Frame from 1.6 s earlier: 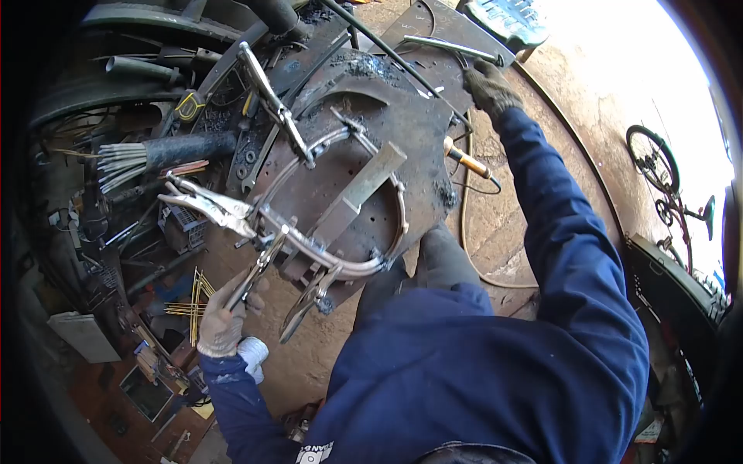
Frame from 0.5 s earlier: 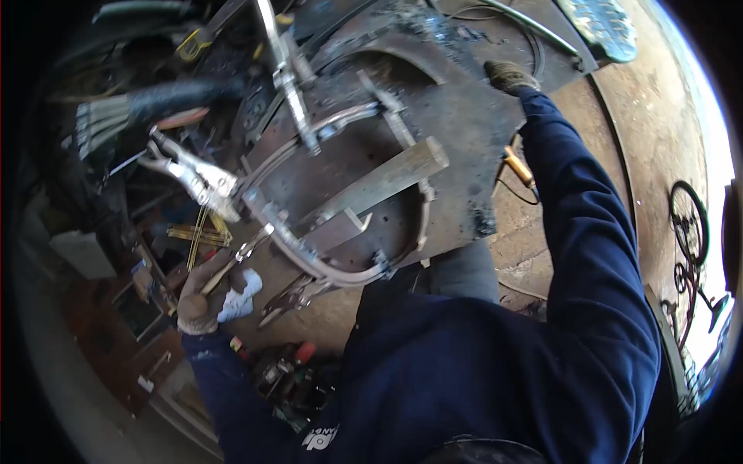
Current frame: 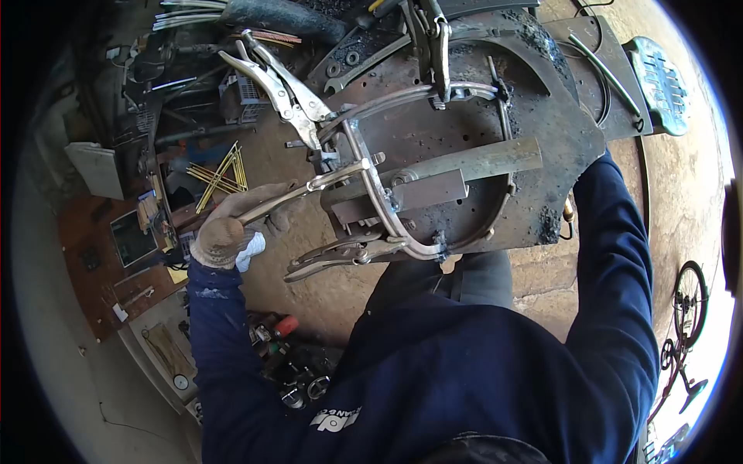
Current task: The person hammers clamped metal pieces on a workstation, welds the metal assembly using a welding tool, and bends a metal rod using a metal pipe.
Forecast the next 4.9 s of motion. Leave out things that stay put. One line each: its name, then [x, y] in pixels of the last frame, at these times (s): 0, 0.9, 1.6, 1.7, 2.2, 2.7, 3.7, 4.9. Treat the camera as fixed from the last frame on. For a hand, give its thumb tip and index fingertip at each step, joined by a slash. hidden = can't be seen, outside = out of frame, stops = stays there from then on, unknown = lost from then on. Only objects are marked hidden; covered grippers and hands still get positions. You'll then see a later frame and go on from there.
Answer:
metal-handled hammer: hidden [702, 124] [443, 263] [420, 414] [444, 430] [442, 274] [455, 233] [401, 306]
silver locking pliers: [304, 189] [314, 188] [317, 181] [311, 185] [287, 200] [295, 195] [267, 215] [287, 203]
left hand: [229, 231]/[287, 187] [236, 233]/[291, 184] [253, 210]/[293, 186] [251, 215]/[290, 191] [234, 223]/[272, 203] [241, 219]/[278, 206] [220, 253]/[269, 224] [238, 243]/[279, 208]
right hand: [569, 123]/[576, 123] [679, 141]/[671, 123] [411, 342]/[453, 289] [343, 382]/[410, 303] [379, 391]/[428, 328] [407, 346]/[440, 279] [435, 300]/[460, 277] [385, 351]/[414, 320]

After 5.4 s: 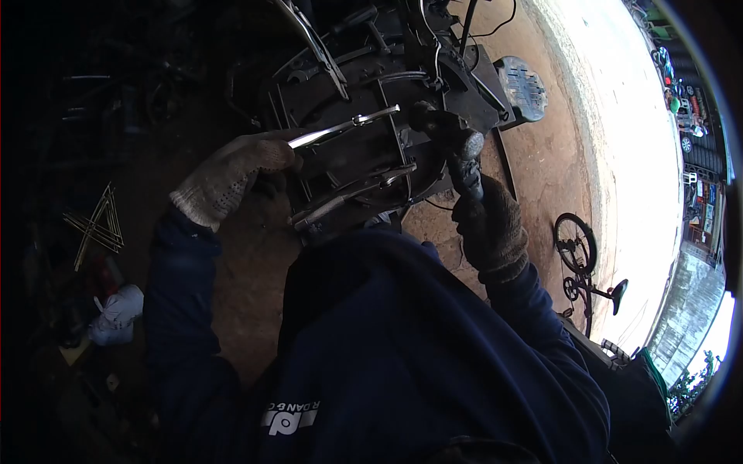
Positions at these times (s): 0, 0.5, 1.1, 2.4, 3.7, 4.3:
metal-handled hammer: [460, 153] [474, 130] [468, 131] [438, 96] [446, 101] hidden
left hand: [276, 159]/[300, 147] [271, 161]/[297, 150] [282, 152]/[305, 146] [267, 164]/[294, 145] [279, 148]/[301, 145] [290, 138]/[308, 144]
right hand: [459, 203]/[459, 186] [481, 180]/[459, 178] [474, 180]/[457, 179] [459, 140]/[445, 159] [474, 150]/[451, 162] [482, 119]/[488, 122]

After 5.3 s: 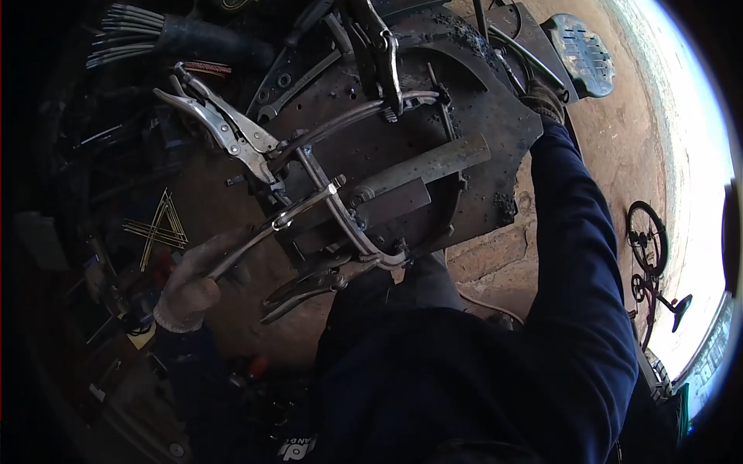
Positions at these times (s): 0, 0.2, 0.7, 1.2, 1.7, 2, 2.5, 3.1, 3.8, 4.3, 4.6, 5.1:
metal-handled hammer: [506, 72] [515, 78] [515, 78] [515, 78] [515, 78] [515, 78] [515, 78] [515, 78] [515, 78] [507, 68] [505, 68] [627, 102]
silver locking pliers: [276, 225] [270, 230] [263, 241] [258, 252] [270, 232] [295, 208] [293, 210] [271, 228] [283, 213] [280, 220] [282, 220] [288, 214]
left hand: [210, 291]/[244, 228] [205, 299]/[246, 222] [217, 297]/[254, 249] [222, 283]/[255, 271] [218, 274]/[246, 256] [222, 271]/[253, 246] [228, 266]/[257, 241] [243, 274]/[261, 225] [273, 242]/[263, 220] stops
right hand: [522, 93]/[529, 83] [571, 103]/[579, 104] [348, 368]/[369, 323] [207, 303]/[215, 278] [215, 221]/[208, 233] [234, 223]/[241, 200] [224, 245]/[243, 218] [490, 441]/[554, 331] [560, 93]/[573, 91] [514, 79]/[521, 73] [511, 82]/[522, 88] [616, 160]/[580, 128]

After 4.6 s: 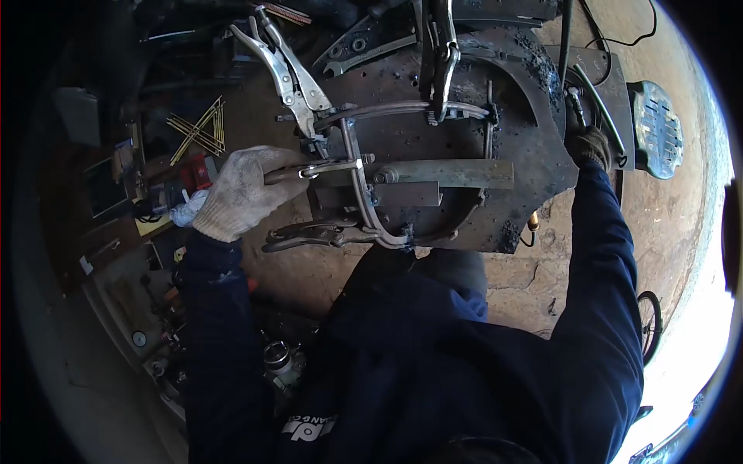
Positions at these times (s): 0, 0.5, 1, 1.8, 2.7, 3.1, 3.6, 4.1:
metal-handled hammer: [577, 110] [658, 201] [389, 178] [417, 179] [370, 182] [334, 185] [311, 197] [335, 195]
left hand: [299, 185]/[297, 165] [298, 184]/[299, 165] [294, 182]/[300, 165] [290, 183]/[294, 161] [287, 187]/[296, 163] [276, 199]/[288, 182] stops
right hand: [577, 126]/[586, 135] [622, 247]/[609, 201] [378, 255]/[398, 220] [390, 261]/[407, 221] [369, 298]/[381, 237] [322, 280]/[353, 236] [298, 291]/[361, 238] [313, 272]/[356, 239]

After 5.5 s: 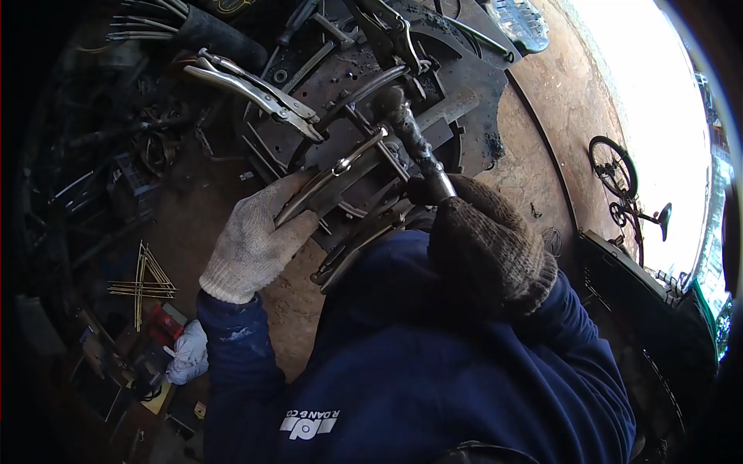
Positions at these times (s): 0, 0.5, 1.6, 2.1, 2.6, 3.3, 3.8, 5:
metal-handled hammer: [412, 139] [468, 98] [472, 139] [461, 160] [456, 164] [408, 242] [399, 245] [373, 292]
right hand: [450, 211]/[423, 192] [473, 192]/[439, 165] [490, 209]/[462, 188] [472, 228]/[452, 205] [470, 236]/[448, 213] [464, 282]/[459, 235] [463, 282]/[465, 245] [445, 306]/[443, 267]

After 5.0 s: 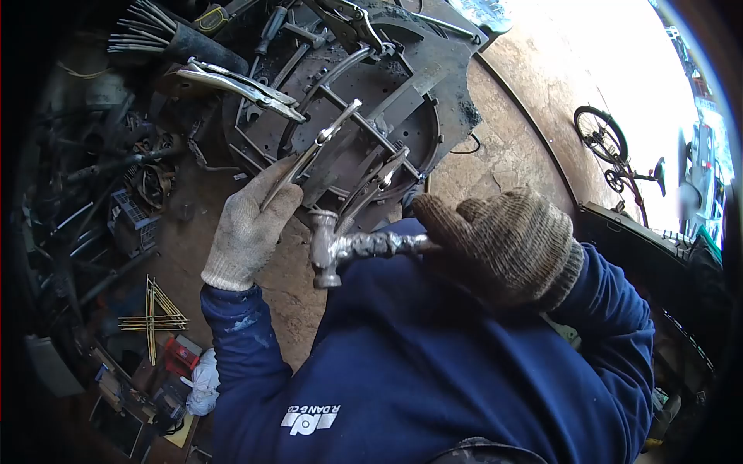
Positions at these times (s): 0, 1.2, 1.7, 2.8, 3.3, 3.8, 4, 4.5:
metal-handled hammer: [366, 246] [390, 202] [385, 202] [451, 225] [455, 213] [473, 201] [461, 207] [479, 201]
right hand: [442, 251]/[431, 208] [453, 229]/[457, 201] [449, 219]/[464, 200] [479, 244]/[475, 208] [470, 238]/[470, 206] [476, 227]/[471, 220] [469, 233]/[463, 223] [471, 235]/[463, 225]

